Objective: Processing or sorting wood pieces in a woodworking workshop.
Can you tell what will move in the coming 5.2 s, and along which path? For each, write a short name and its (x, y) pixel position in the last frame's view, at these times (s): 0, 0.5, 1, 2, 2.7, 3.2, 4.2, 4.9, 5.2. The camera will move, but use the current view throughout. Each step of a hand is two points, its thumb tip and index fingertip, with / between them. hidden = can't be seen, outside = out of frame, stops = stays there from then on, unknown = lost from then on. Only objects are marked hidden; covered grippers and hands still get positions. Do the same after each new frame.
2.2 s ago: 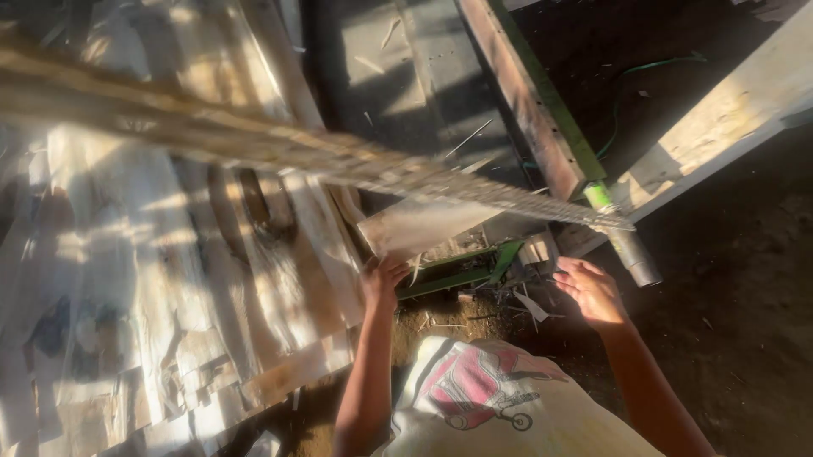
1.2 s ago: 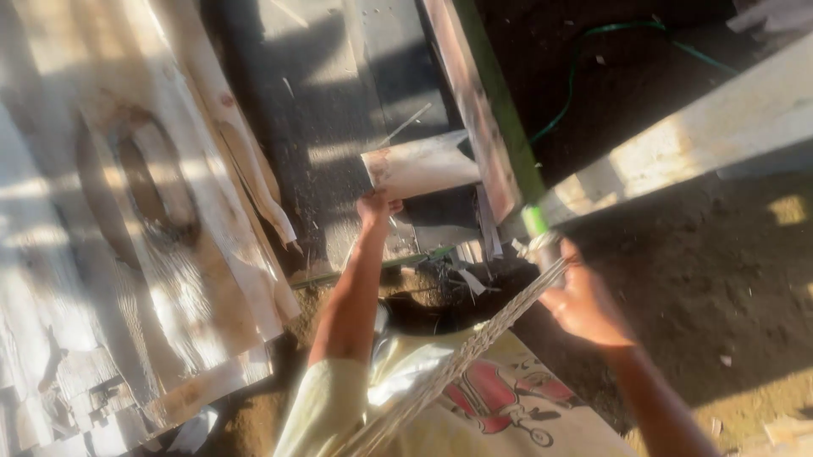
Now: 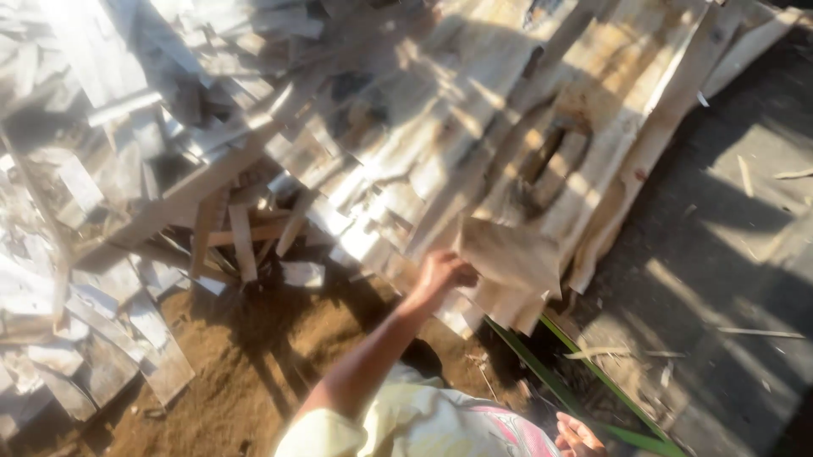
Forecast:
long veneer sheet with oval knot hole: (568, 133) (568, 133) (568, 133) (569, 145) (635, 171) (627, 222) (687, 220) (707, 293) (743, 303)
left hand: (467, 262)/(470, 267) (410, 120)/(398, 97) (438, 222)/(425, 183) (498, 217)/(502, 213) (597, 280)/(601, 257) (517, 292)/(507, 269) (697, 418)/(689, 404) (601, 435)/(584, 415) (640, 456)/(640, 392)
right hand: (560, 421)/(559, 411) (491, 333)/(501, 318) (482, 280)/(516, 268) (487, 283)/(493, 258) (521, 332)/(520, 327) (553, 399)/(546, 390) (596, 412)/(606, 397) outside outside

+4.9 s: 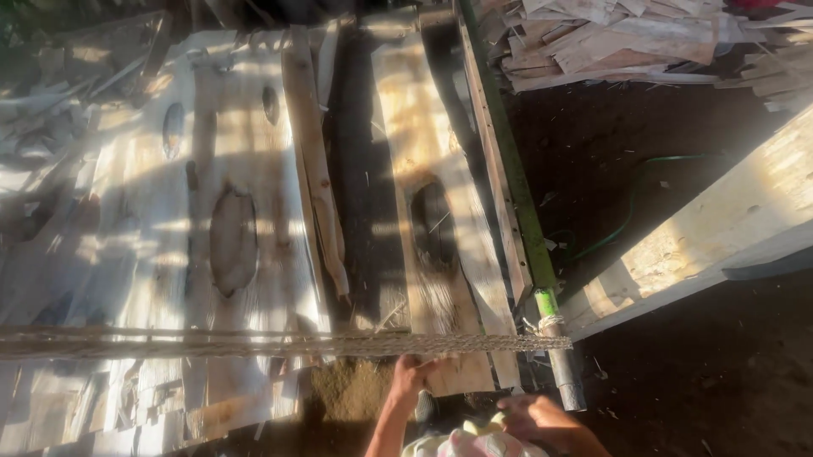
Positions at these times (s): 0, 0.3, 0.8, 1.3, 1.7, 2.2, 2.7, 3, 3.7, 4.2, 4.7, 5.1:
green cutter blade arm with metal handle: (506, 171) (513, 163) (517, 161) (516, 166) (518, 162) (515, 167) (514, 172) (511, 191) (510, 189) (502, 217) (512, 184) (508, 177)
long veneer sheet with oval knot hole: (429, 203) (436, 195) (435, 194) (448, 198) (444, 212) (451, 192) (449, 199) (452, 202) (451, 173) (446, 180) stops
left hand: (433, 362)/(424, 357) (435, 360)/(411, 317) (439, 364)/(431, 347) (442, 366)/(439, 372) (441, 383)/(422, 345) (441, 340)/(434, 326) (449, 349)/(434, 318) (450, 355)/(431, 327) (444, 295)/(428, 272) (443, 300)/(430, 282) (443, 317)/(404, 293) (485, 308)/(460, 282)
right hand: (518, 412)/(505, 407) (565, 361)/(555, 328) (551, 352)/(551, 327) (548, 357)/(550, 329) (560, 349)/(560, 323) (560, 350)/(559, 326) (559, 356)/(561, 333) (540, 370)/(548, 348) (542, 367)/(552, 344) (525, 377)/(533, 362) (561, 353)/(552, 342) (578, 374)/(548, 363)

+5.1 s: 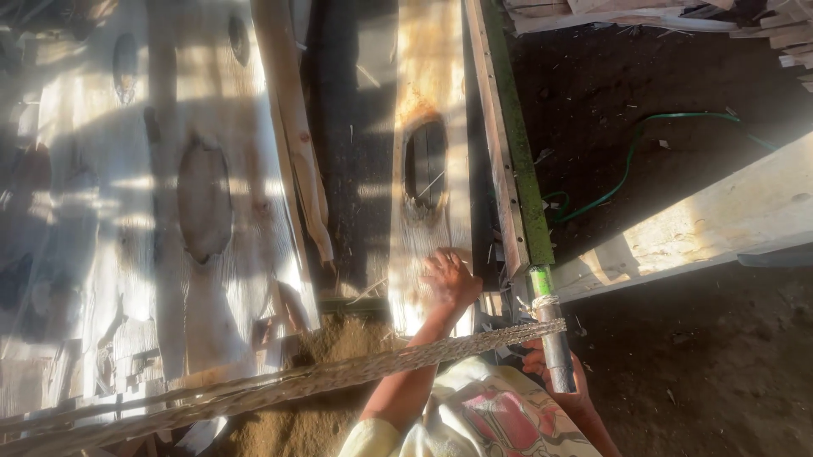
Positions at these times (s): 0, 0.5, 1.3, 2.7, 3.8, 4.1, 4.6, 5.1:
long veneer sheet with oval knot hole: (429, 146) (427, 148) (413, 154) (421, 145) (420, 157) (419, 154) (398, 170) (406, 215)
left hand: (473, 280)/(448, 252) (421, 252)/(391, 245) (432, 256)/(412, 242) (401, 270)/(423, 263) (403, 233)/(396, 199) (392, 232)/(391, 197) (348, 266)/(357, 239) (371, 387)/(366, 359)
right hand: (566, 349)/(535, 336) (465, 329)/(470, 309) (440, 334)/(446, 309) (446, 320)/(446, 292) (462, 325)/(459, 304) (438, 315)/(446, 290) (424, 257)/(433, 243) (426, 208)/(432, 211)

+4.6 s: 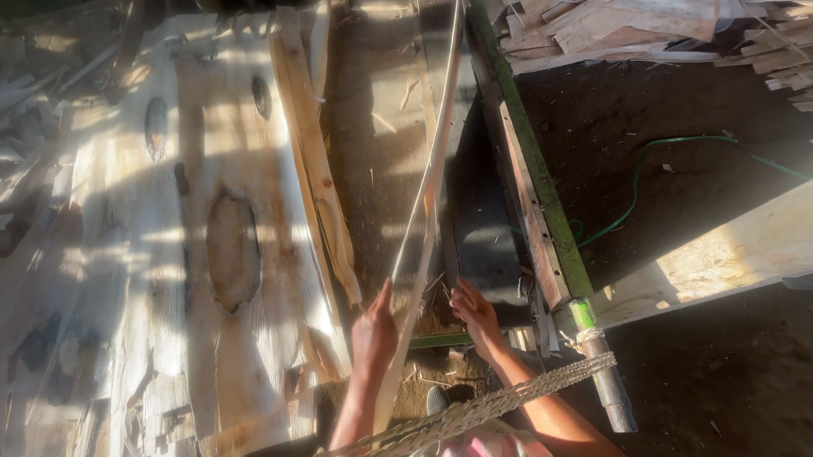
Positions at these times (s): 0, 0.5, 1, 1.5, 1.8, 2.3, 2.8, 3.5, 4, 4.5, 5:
long veneer sheet with oval knot hole: (428, 209) (435, 252) (437, 238) (399, 263) (396, 262) (369, 268) (349, 213) (432, 200) (466, 226) (470, 214) (474, 216)
left hand: (383, 308)/(391, 280) (410, 436)/(403, 405) (393, 392)/(395, 366) (276, 424)/(279, 401) (394, 358)/(351, 309) (373, 311)/(366, 287) (346, 127)/(336, 107) (421, 345)/(416, 328) (459, 382)/(440, 357) (473, 380)/(455, 349) (485, 377)/(467, 343)
right hand: (458, 294)/(463, 279) (454, 244)/(459, 247) (441, 244)/(446, 243) (452, 230)/(448, 233) (423, 254)/(431, 244) (394, 261)/(401, 249) (369, 339)/(384, 330) (471, 263)/(483, 254) (511, 326)/(522, 317) (586, 375)/(585, 333) (590, 373)/(589, 330)

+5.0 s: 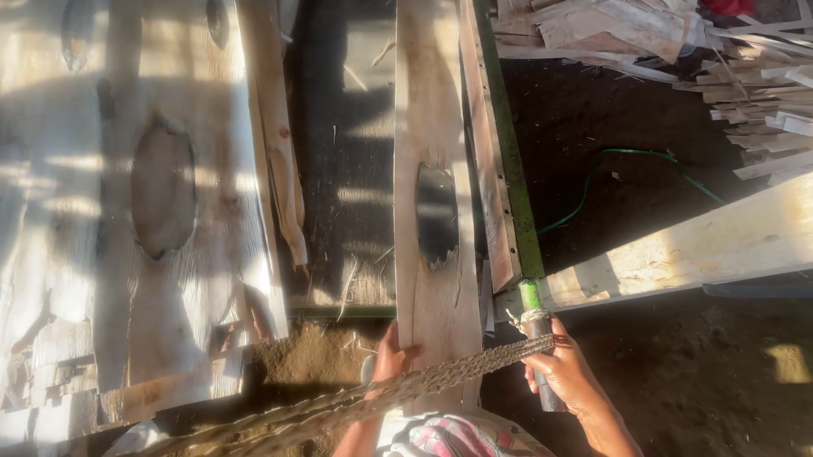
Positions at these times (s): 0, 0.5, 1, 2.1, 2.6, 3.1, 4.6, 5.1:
green cutter blade arm with metal handle: (500, 159) (489, 170) (488, 166) (500, 185) (514, 184) stops
long veneer sheet with oval knot hole: (436, 190) (439, 188) (437, 154) (435, 155) (432, 176) (432, 193) (374, 177) (289, 146)
left hand: (423, 350)/(410, 317) (425, 341)/(413, 311) (424, 286)/(416, 264) (415, 276)/(406, 253) (406, 316)/(399, 295) (403, 341)/(394, 312) (340, 286)/(336, 280) (318, 250)/(319, 236)
right hand: (524, 354)/(529, 314) (509, 357)/(514, 328) (511, 358)/(518, 326) (515, 355)/(519, 333) (491, 319)/(481, 312) (470, 308)/(468, 308) (385, 317)/(395, 287) (320, 259)/(331, 223)

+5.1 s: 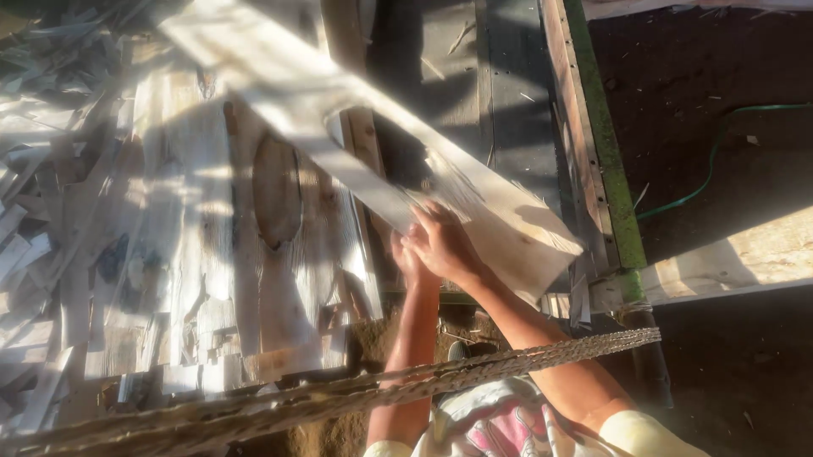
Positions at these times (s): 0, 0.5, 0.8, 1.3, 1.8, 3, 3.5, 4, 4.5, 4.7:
green cutter blade arm with metal handle: (591, 140) (591, 140) (591, 140) (603, 153) (604, 151) (597, 165) (575, 176) (598, 171) (573, 180) (600, 171)
long veneer sheet with oval knot hole: (375, 140) (374, 215) (365, 217) (390, 216) (403, 207) (489, 201) (465, 200) (470, 202) (459, 207) (463, 203)
left hand: (403, 236)/(404, 222) (454, 270)/(454, 269) (374, 247)/(379, 247) (423, 242)/(420, 242) (450, 225)/(450, 223) (466, 222)/(462, 221) (477, 223)/(469, 224) (478, 223)/(475, 225) (478, 225)/(473, 227) (481, 225)/(479, 231)
right hand: (407, 242)/(415, 209) (532, 287)/(522, 272) (627, 321)/(603, 306) (625, 357)/(632, 319) (618, 357)/(626, 321) (631, 354)/(648, 335) (603, 351)/(613, 335) (646, 359)/(647, 338) (620, 352)/(639, 338) (671, 352)/(674, 323)

